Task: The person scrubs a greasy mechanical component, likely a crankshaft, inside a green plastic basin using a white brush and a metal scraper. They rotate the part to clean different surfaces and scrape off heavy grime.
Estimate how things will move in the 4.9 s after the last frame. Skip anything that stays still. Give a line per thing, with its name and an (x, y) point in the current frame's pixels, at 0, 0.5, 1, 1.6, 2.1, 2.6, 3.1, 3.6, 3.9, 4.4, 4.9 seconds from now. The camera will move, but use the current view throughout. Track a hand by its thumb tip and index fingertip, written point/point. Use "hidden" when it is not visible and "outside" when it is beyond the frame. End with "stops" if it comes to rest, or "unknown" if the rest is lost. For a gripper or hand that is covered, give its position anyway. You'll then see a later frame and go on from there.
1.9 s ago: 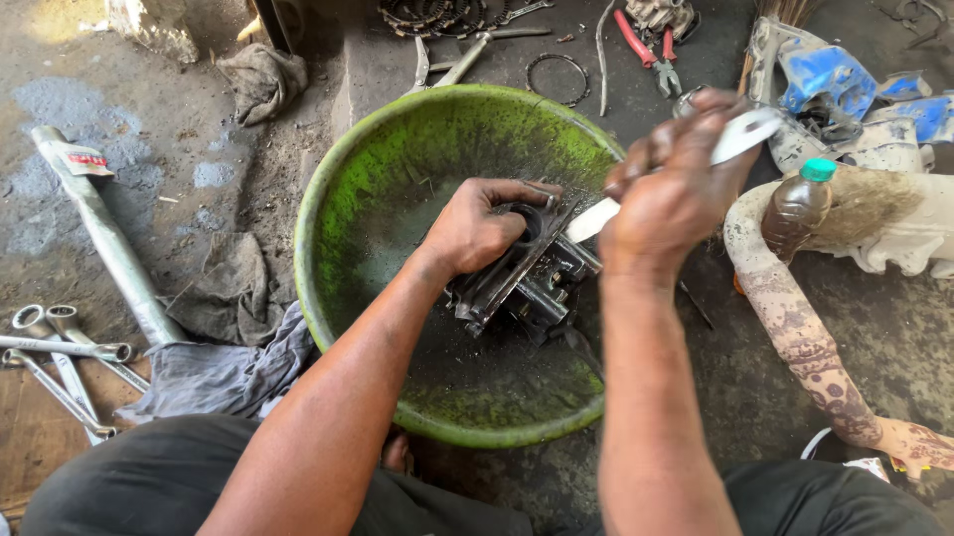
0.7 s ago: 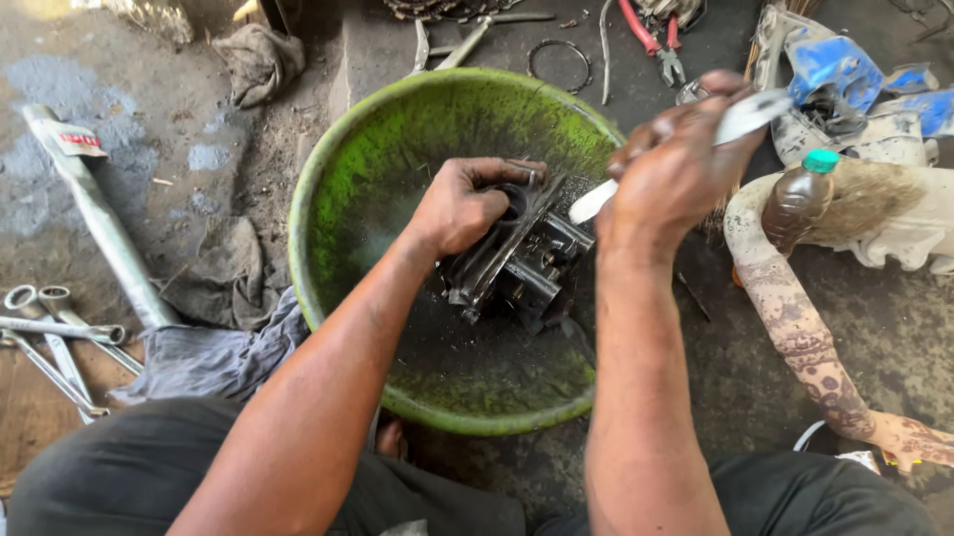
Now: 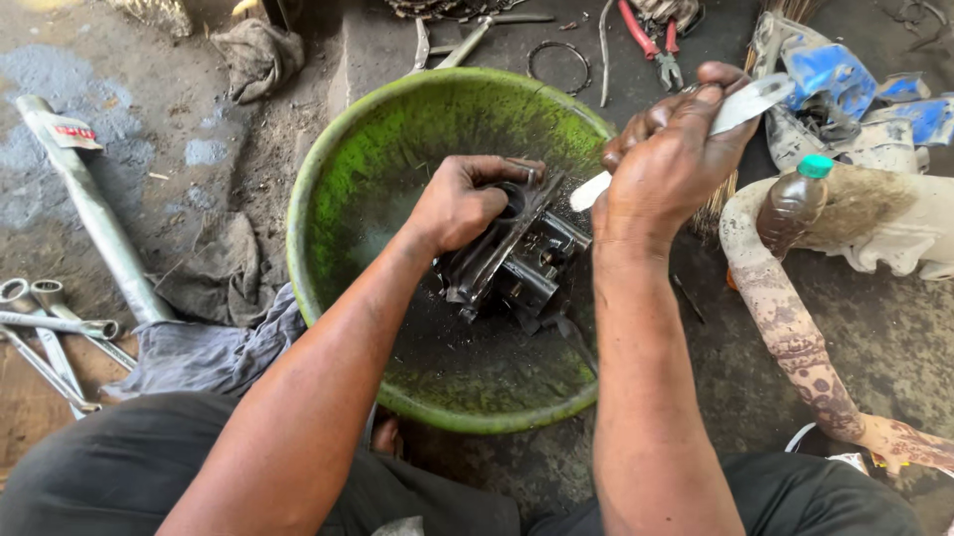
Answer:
greasy black engine part: (508, 253) (505, 258) (500, 249) (490, 253) (506, 246) (515, 247) (519, 247) (528, 254) stops
flat metal scraper: (680, 141) (615, 157) (626, 161) (600, 183) (605, 192) (642, 217) (612, 232) (619, 257) (615, 223) (614, 223) (610, 240)
left hand: (494, 202)/(531, 175) (503, 198)/(541, 170) (506, 197)/(543, 172) (485, 196)/(520, 167) (483, 188)/(517, 166) (506, 202)/(543, 181) (499, 194)/(536, 172) (523, 214)/(564, 193) (521, 216)/(561, 196) (523, 218)/(558, 201) (526, 208)/(558, 179)
right hand: (677, 103)/(671, 88) (608, 115)/(603, 102) (615, 131)/(600, 123) (618, 142)/(606, 131) (614, 146)/(582, 152) (648, 241)/(641, 228) (620, 285)/(609, 254) (619, 235)/(602, 238) (606, 221)/(607, 200) (598, 217)/(602, 201) (590, 228)/(593, 210)

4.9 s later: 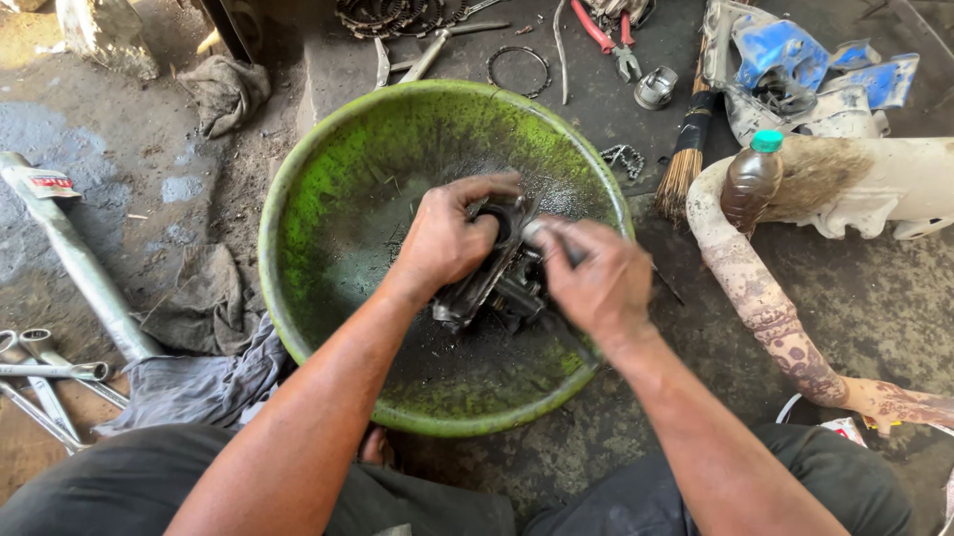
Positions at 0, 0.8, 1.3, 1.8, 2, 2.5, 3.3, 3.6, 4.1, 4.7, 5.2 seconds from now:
greasy black engine part: (493, 271) (505, 269) (493, 272) (495, 268) (485, 269) (482, 259) (477, 262) (483, 259) (489, 253) stops
flat metal scraper: (566, 246) (572, 221) (561, 221) (555, 221) (530, 254) (502, 277) (507, 270) (508, 301) (532, 234) (533, 230) (525, 245)
left hand: (481, 223)/(509, 192) (485, 219)/(508, 197) (474, 219)/(500, 198) (477, 217)/(502, 200) (477, 206)/(502, 196) (471, 203)/(499, 192) (467, 204)/(498, 192) (461, 196)/(490, 185) (458, 196)/(488, 183) stops
right hand: (546, 236)/(548, 219) (547, 220)/(547, 223) (544, 231)/(548, 233) (553, 220)/(537, 211) (543, 240)/(525, 230) (520, 253)/(534, 282) (524, 264)/(504, 251) (524, 297)/(501, 294) (529, 246)/(530, 214) (527, 233)/(529, 210) (522, 252)/(530, 248)

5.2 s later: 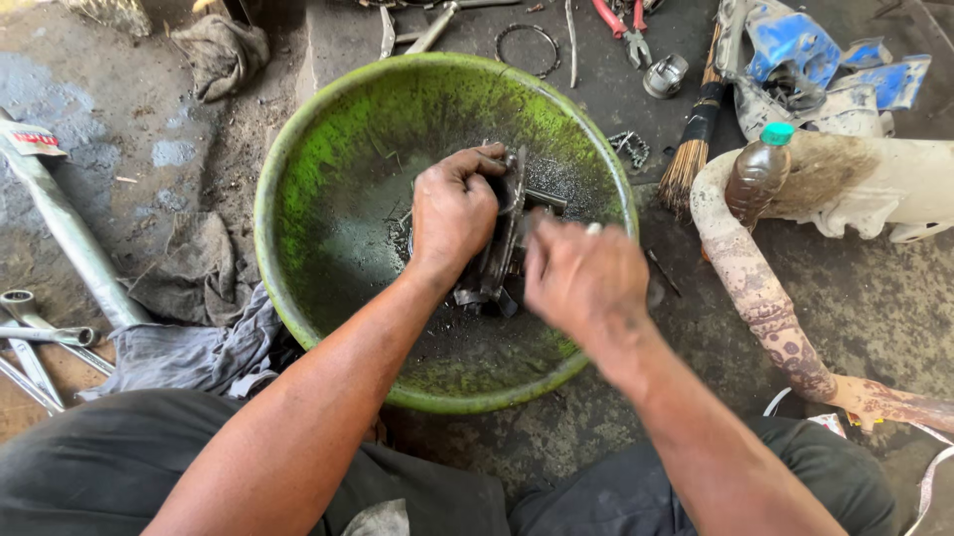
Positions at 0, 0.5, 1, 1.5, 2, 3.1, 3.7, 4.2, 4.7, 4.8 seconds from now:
greasy black engine part: (504, 235) (500, 237) (503, 236) (497, 234) (499, 228) (490, 217) (496, 220) (516, 242) (505, 225) (504, 225)
flat metal scraper: (537, 231) (538, 223) (537, 233) (507, 274) (519, 255) (520, 256) (521, 252) (558, 220) (542, 227) (542, 228)
left hand: (469, 176)/(496, 167) (470, 179)/(497, 170) (471, 177)/(500, 170) (463, 172)/(492, 165) (462, 169)/(492, 160) (432, 161)/(464, 145) (456, 171)/(489, 135) (485, 195)/(522, 164) (471, 175)/(512, 145) (472, 176)/(514, 147)
right hand: (534, 238)/(541, 234) (536, 223)/(537, 201) (532, 239)/(535, 227) (514, 271)/(516, 266) (514, 260)/(521, 254) (526, 271)/(511, 244) (526, 266)/(528, 276) (551, 225)/(555, 233) stops

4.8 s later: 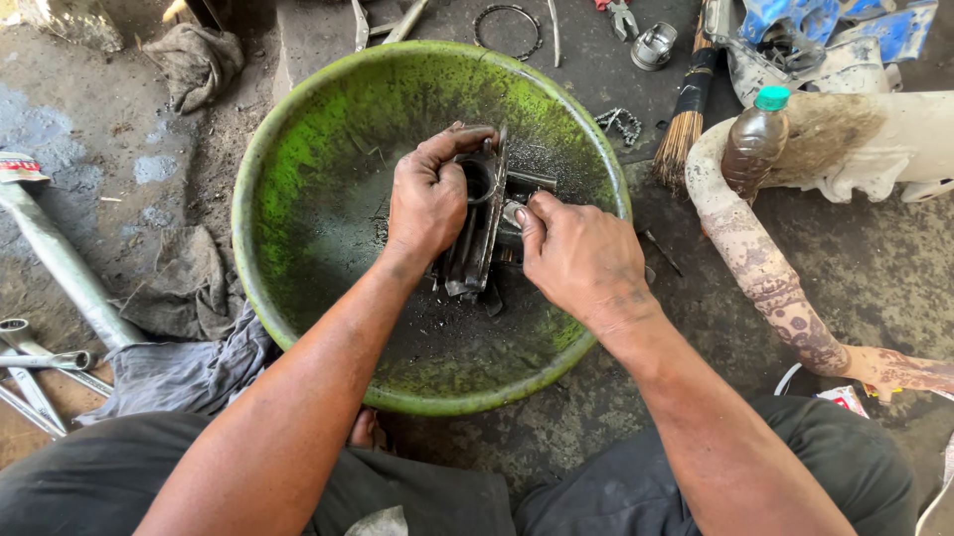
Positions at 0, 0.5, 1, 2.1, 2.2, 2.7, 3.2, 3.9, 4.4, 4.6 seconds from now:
flat metal scraper: (520, 217) (518, 239) (509, 245) (512, 215) (501, 249) (504, 263) (511, 226) (505, 270) (522, 204) (509, 218)
right hand: (524, 215)/(537, 219) (516, 231)/(530, 242) (500, 228)/(496, 256) (506, 204)/(524, 228) (498, 241)/(517, 272) (496, 254)/(519, 278) (510, 221)/(528, 239) (497, 270)/(514, 280) (511, 190)/(531, 206) (505, 215)/(522, 229)

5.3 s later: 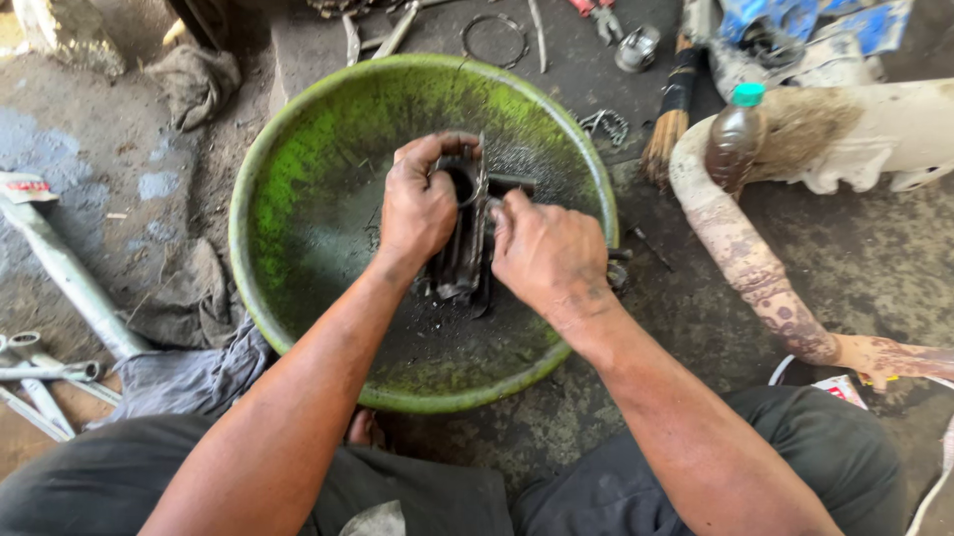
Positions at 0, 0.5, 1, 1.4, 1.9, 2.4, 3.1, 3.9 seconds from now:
flat metal scraper: (499, 213) (488, 232) (475, 276) (486, 242) (508, 202) (500, 239) (523, 186) (508, 199)
left hand: (433, 179)/(471, 145) (416, 181)/(453, 144) (412, 183)/(450, 148) (429, 179)/(466, 146) (434, 183)/(477, 155) stops
right hand: (496, 209)/(512, 222) (492, 225)/(510, 251) (478, 273)/(501, 287) (485, 252)/(501, 259) (512, 200)/(521, 203) (509, 220)/(523, 232) (519, 180)/(532, 193) (501, 190)/(524, 205)

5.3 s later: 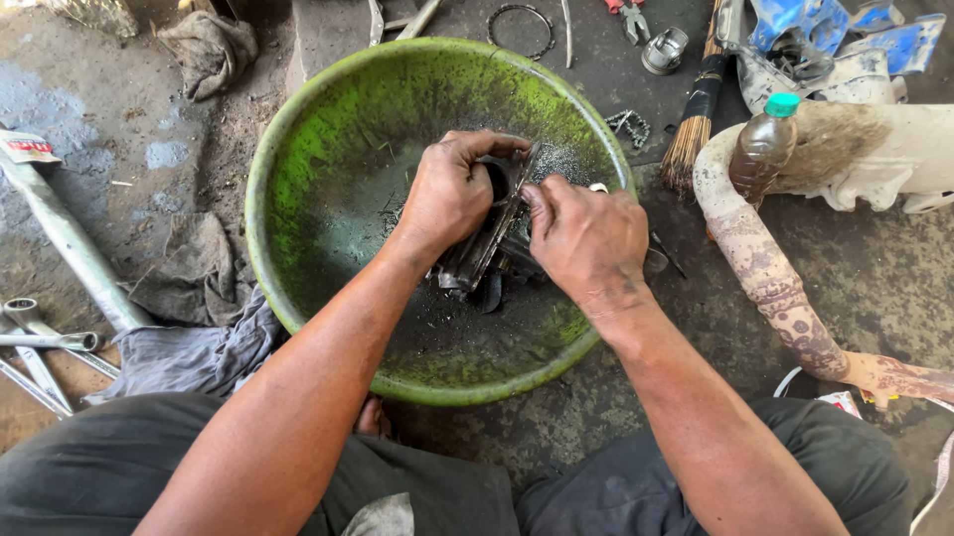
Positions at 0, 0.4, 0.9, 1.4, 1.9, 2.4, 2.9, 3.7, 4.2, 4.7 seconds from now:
flat metal scraper: (531, 199) (525, 210) (532, 238) (537, 207) (509, 247) (523, 200) (533, 197) (529, 181) (525, 175) (539, 178)
left hand: (476, 169)/(520, 144) (476, 171)/(520, 147) (473, 174)/(519, 147) (480, 170)/(524, 147) (479, 170)/(523, 147) (471, 174)/(515, 150) (476, 172)/(521, 145) (471, 172)/(507, 121) (474, 171)/(512, 123) (473, 174)/(514, 127)
right hand: (528, 189)/(548, 206) (525, 201)/(546, 223) (534, 239)/(552, 248) (537, 212)/(546, 202) (503, 251)/(525, 271) (529, 209)/(532, 211) (533, 184)/(548, 194) (529, 187)/(537, 210) (528, 181)/(527, 201) (541, 184)/(535, 212)

